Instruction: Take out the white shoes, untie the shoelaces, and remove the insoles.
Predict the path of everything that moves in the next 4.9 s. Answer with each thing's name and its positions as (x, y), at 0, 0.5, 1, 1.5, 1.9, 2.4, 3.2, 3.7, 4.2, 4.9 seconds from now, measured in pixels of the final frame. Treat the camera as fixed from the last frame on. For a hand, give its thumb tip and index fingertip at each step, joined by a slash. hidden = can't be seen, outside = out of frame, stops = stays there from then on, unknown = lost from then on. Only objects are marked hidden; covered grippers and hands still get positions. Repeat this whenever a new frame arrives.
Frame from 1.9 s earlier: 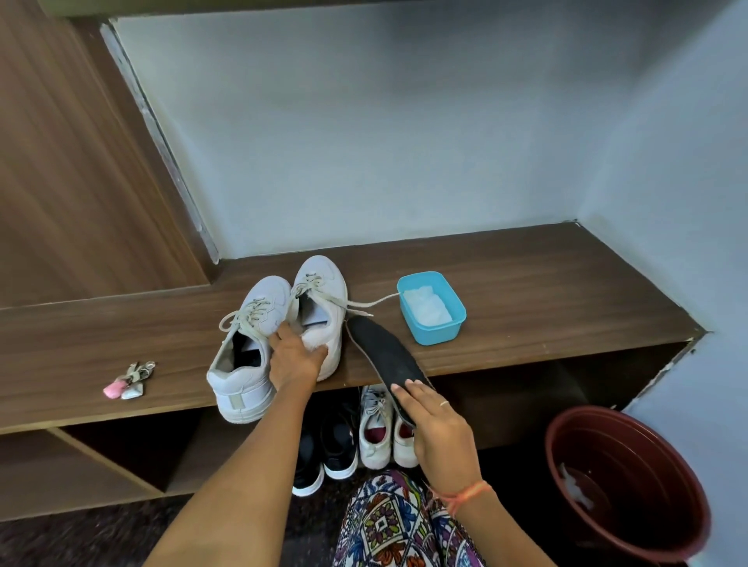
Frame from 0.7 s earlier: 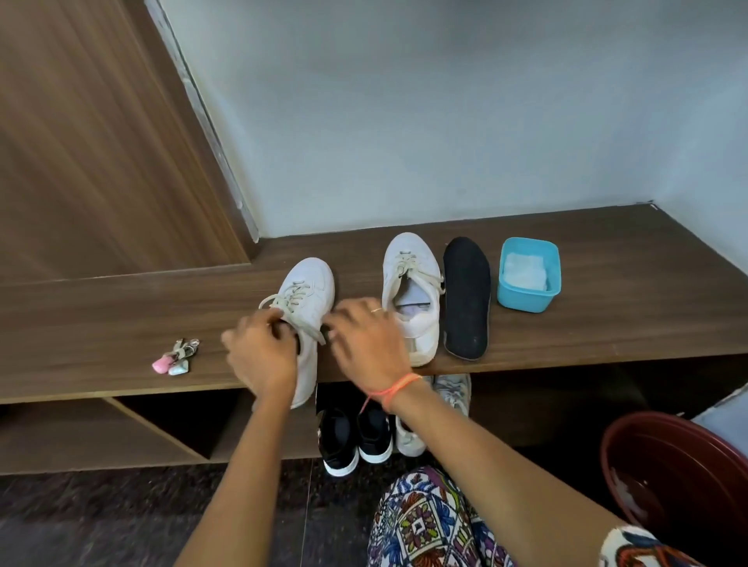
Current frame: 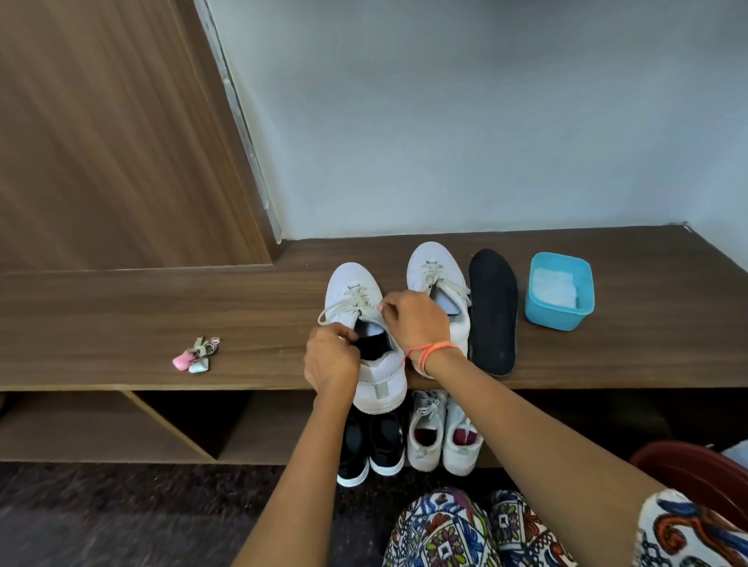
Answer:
left hand: (342, 347)/(357, 336) (341, 346)/(355, 332) (342, 344)/(355, 330) (341, 344)/(358, 333) (342, 344)/(357, 333) (353, 340)/(358, 322) (358, 321)/(361, 314) (364, 319)/(360, 302) (367, 307)/(360, 311) (353, 309)/(359, 316)
right hand: (382, 296)/(383, 305) (362, 287)/(363, 300) (394, 231)/(386, 234) (391, 299)/(389, 314) (368, 297)/(362, 299) (380, 289)/(373, 292) (383, 340)/(384, 351) (380, 343)/(386, 354) (370, 323)/(370, 318) (366, 333)/(365, 331)

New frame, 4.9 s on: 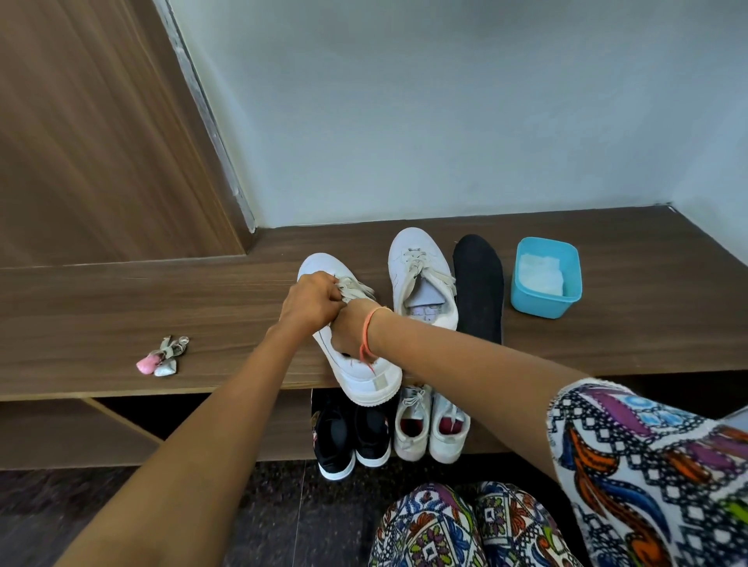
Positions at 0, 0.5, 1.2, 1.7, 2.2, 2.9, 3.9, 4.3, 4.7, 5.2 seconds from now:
white sneaker (left foot): (344, 330) (344, 330) (352, 326) (347, 320) (347, 318) (334, 308) (301, 306) stops
white sneaker (right foot): (422, 292) (422, 292) (422, 292) (422, 292) (422, 292) (422, 292) (395, 308) (367, 304) (361, 296) (360, 294)
black insole (left foot): hidden hidden (343, 326) (345, 313) (340, 321) (361, 322) (445, 287) (424, 296) stops
left hand: (331, 303)/(337, 311) (336, 304)/(337, 312) (337, 305)/(343, 300) (383, 374)/(332, 329) (382, 373)/(328, 325) (352, 360)/(298, 313) (410, 337)/(401, 307) (378, 328)/(373, 303) (373, 319)/(370, 295) (370, 320)/(370, 296)

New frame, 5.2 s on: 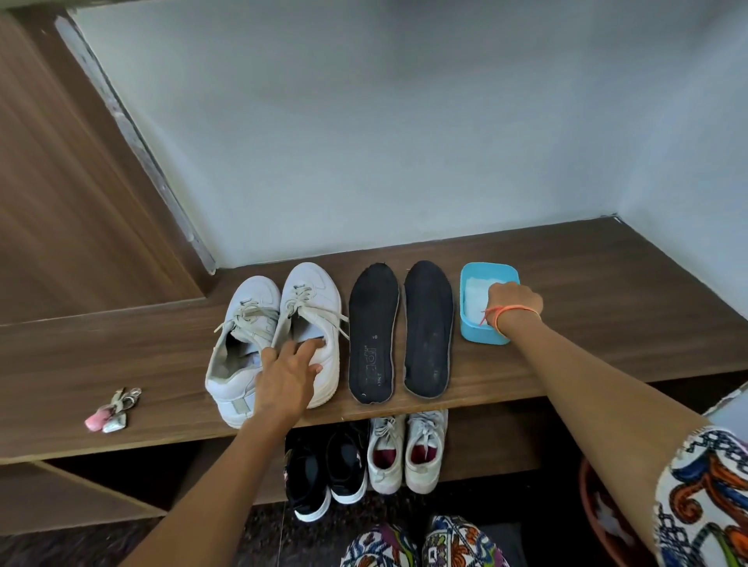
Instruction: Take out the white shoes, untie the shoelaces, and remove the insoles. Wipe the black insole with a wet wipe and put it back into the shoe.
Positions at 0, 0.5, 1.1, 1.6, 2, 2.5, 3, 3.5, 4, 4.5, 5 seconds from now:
white wet wipe: (482, 299) (480, 246) (425, 360) (424, 368) (422, 359) (416, 369) (412, 374) (424, 344) (426, 340) (414, 369) (412, 361)
left hand: (316, 357)/(317, 333) (342, 372)/(336, 332) (411, 379)/(406, 363) (422, 392)/(403, 345) (423, 394)/(412, 351) (423, 400)/(407, 350) (418, 400)/(405, 349) (422, 397)/(406, 348) (423, 395)/(406, 347) (416, 400)/(405, 348) (402, 404)/(405, 349)
right hand: (488, 305)/(497, 294) (503, 226)/(488, 221) (424, 359)/(426, 338) (430, 361)/(422, 349) (429, 345)/(422, 333) (416, 384)/(413, 374) (419, 373)/(411, 359) (437, 345)/(430, 329) (439, 336)/(437, 322) (425, 362)/(412, 350) (419, 362)/(412, 357)

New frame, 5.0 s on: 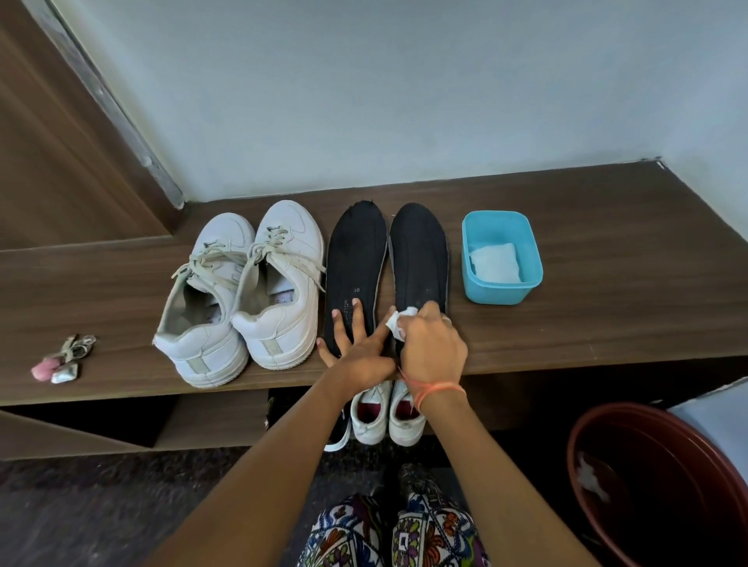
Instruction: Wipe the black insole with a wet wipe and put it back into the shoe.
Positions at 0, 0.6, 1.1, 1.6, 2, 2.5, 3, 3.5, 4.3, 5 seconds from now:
white wet wipe: (401, 323) (389, 285) (390, 256) (394, 274) (400, 230) (398, 254) (405, 248) (416, 235) (433, 246) (428, 233)
left hand: (386, 368)/(394, 307) (408, 363)/(394, 306) (409, 361)/(396, 305) (401, 365)/(392, 307) (408, 361)/(395, 306) stops
right hand: (408, 324)/(401, 318) (404, 280)/(400, 269) (408, 255)/(401, 253) (397, 300)/(392, 269) (383, 247)/(394, 235) (396, 273)/(399, 243) (401, 273)/(406, 240) (413, 259)/(419, 230) (428, 270)/(440, 239) (425, 254)/(434, 227)

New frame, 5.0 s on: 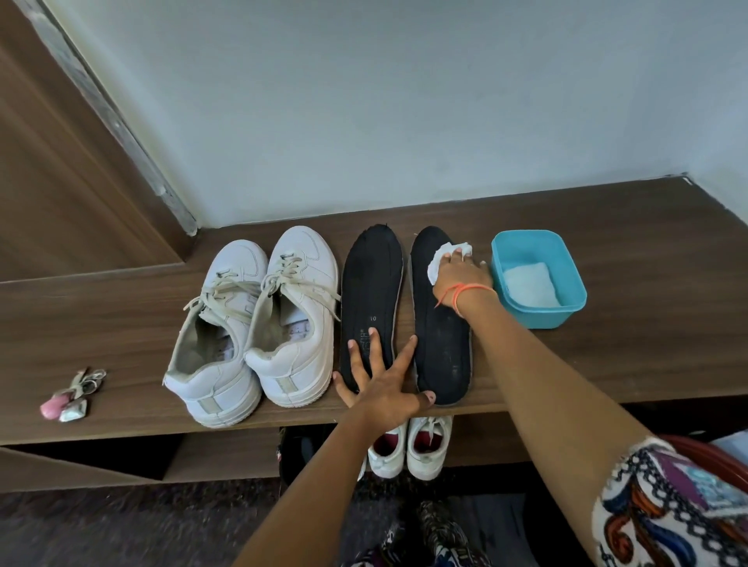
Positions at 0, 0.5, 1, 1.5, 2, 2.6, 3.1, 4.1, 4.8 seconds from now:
white sneaker (right foot): (293, 317) (293, 317) (293, 317) (293, 317) (293, 317) (293, 317) (293, 317) (319, 326) (320, 318)
black insole (right foot): (441, 316) (440, 315) (439, 316) (438, 315) (439, 315) (439, 305) (418, 298) (423, 342) (437, 361)
black insole (left foot): (370, 307) (372, 305) (368, 304) (375, 325) (370, 330) (357, 355) stops
white wet wipe: (448, 258) (441, 262) (413, 265) (443, 347) (503, 366) (552, 472) stops
left hand: (432, 396)/(416, 334) (432, 397)/(416, 335) (431, 395)/(414, 334) (432, 394)/(413, 335) (432, 392)/(415, 334) (426, 364)/(406, 339) (427, 359)/(429, 355) (314, 325)/(313, 323) (319, 303)/(317, 308)
right hand: (444, 279)/(452, 250) (431, 286)/(438, 254) (429, 287)/(410, 269) (443, 337)/(435, 294) (478, 325)/(477, 315) (452, 361)/(459, 340) (409, 302)/(430, 304) (421, 362)/(444, 347) (440, 384)/(452, 382)

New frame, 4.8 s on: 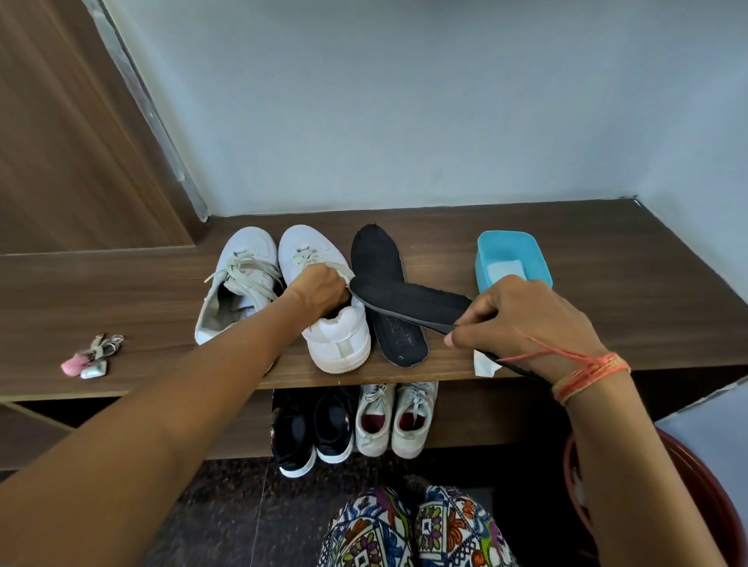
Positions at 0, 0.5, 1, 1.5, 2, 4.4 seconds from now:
white sneaker (right foot): (325, 299) (324, 299) (331, 306) (333, 304) (334, 301) (305, 299)
black insole (right foot): (438, 313) (435, 300) (363, 295) (349, 296) (348, 287) (311, 295)
left hand: (329, 281)/(326, 287) (317, 273)/(312, 271) (307, 267)/(305, 267) (318, 266)/(308, 268) (315, 260)/(307, 264) (304, 265)/(297, 271)
right hand: (440, 329)/(449, 330) (436, 323)/(448, 327) (372, 270)/(379, 262) (375, 278)/(365, 270) (359, 261)/(368, 259) (301, 328)/(331, 295)

